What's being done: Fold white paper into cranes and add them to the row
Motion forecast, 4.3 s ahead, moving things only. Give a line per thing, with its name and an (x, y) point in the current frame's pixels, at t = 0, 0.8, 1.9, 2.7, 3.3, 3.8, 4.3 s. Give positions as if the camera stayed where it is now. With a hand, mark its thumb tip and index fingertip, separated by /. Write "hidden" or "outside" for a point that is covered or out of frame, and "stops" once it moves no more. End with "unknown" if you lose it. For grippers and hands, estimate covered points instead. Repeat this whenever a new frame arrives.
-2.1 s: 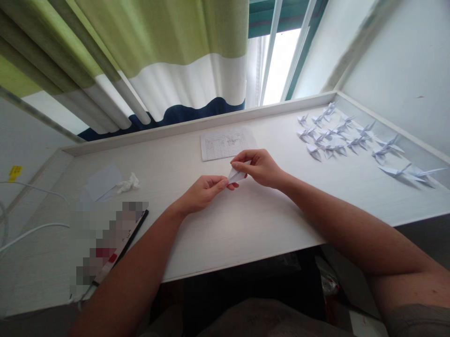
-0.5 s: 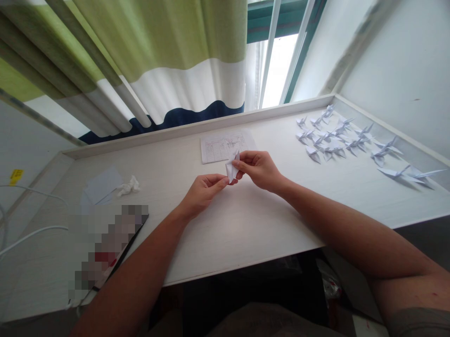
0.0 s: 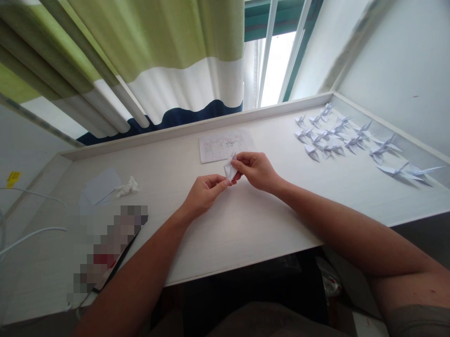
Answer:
partly folded white paper: (230, 170) (226, 179) (226, 172) (224, 171) (229, 169) (232, 167) (232, 165)
left hand: (233, 181)/(234, 184) (229, 173)/(229, 178) (231, 176)/(221, 178) (235, 182)/(230, 185) (239, 188)/(235, 187) stops
right hand: (227, 161)/(232, 166) (229, 173)/(224, 175) (225, 179)/(222, 167) (225, 175)/(224, 155) (224, 172)/(232, 179) (227, 166)/(238, 175) (226, 166)/(237, 174)

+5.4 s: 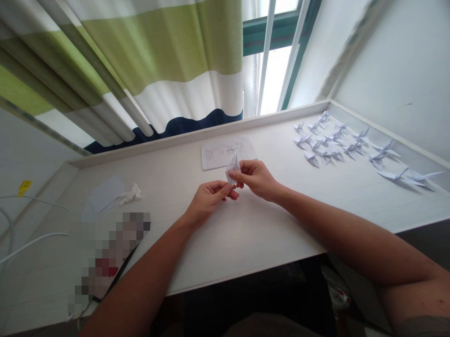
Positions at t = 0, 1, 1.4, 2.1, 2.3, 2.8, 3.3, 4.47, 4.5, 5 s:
partly folded white paper: (233, 171) (235, 176) (235, 183) (232, 188) (231, 188) (229, 181) (233, 177) stops
left hand: (235, 184)/(236, 190) (240, 187)/(241, 191) (243, 192)/(241, 197) (233, 180)/(232, 192) (230, 177)/(232, 192) (220, 171)/(228, 186) (226, 175)/(227, 180) (224, 175)/(228, 185) stops
right hand: (228, 172)/(237, 180) (224, 179)/(232, 189) (225, 181)/(231, 188) (223, 177)/(231, 185) (223, 176)/(233, 184) (226, 170)/(235, 178) (231, 166)/(238, 174) stops

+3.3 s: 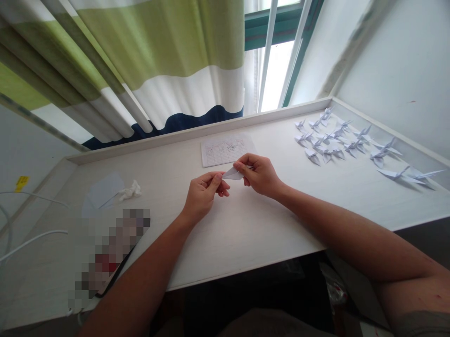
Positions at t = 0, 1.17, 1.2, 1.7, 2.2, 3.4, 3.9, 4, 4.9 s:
partly folded white paper: (233, 174) (234, 175) (234, 175) (234, 176) (234, 178) (228, 186) stops
left hand: (226, 172)/(227, 177) (225, 172)/(228, 182) (226, 173)/(229, 183) (223, 173)/(228, 184) (228, 180)/(227, 187) (218, 190)/(230, 181) (224, 194)/(231, 194) stops
right hand: (231, 163)/(239, 171) (233, 163)/(240, 171) (233, 163)/(240, 171) (230, 165)/(239, 173) (229, 168)/(237, 175) (244, 179)/(233, 185) (233, 193)/(230, 193) (233, 192)/(230, 193) (235, 192)/(234, 196)

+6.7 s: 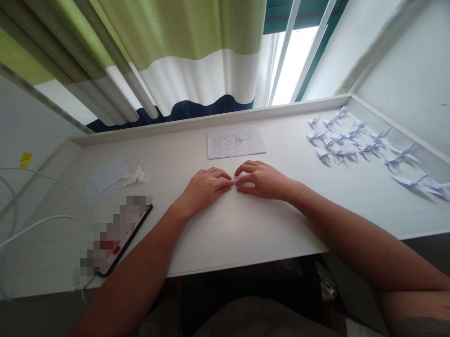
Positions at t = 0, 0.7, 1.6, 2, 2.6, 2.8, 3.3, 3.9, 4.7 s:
left hand: (230, 186)/(234, 186) (228, 183)/(230, 187) (229, 182)/(230, 178) (229, 181)/(229, 177) (225, 177)/(227, 181) (229, 183)/(233, 186) stops
right hand: (238, 187)/(235, 189) (235, 182)/(236, 186) (234, 182)/(236, 182) (235, 181)/(231, 177) (240, 185)/(232, 188) stops

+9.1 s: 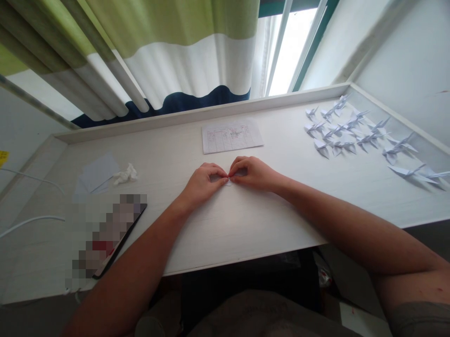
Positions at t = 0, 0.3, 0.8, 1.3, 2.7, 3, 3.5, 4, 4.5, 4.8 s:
left hand: (227, 179)/(229, 181) (227, 181)/(230, 181) (228, 181)/(230, 185) (229, 182)/(230, 184) (230, 180)/(229, 176) (231, 182)/(229, 178) (226, 174)/(230, 170) (227, 183)/(229, 188) (228, 181)/(229, 186) (226, 178)/(227, 182)
right hand: (233, 178)/(229, 181) (233, 180)/(229, 182) (235, 181)/(229, 182) (233, 180)/(230, 183) (236, 171)/(231, 172) (236, 183)/(229, 179) (233, 172)/(235, 177) (233, 182)/(231, 183) (230, 180)/(230, 183) (230, 178)/(233, 181)

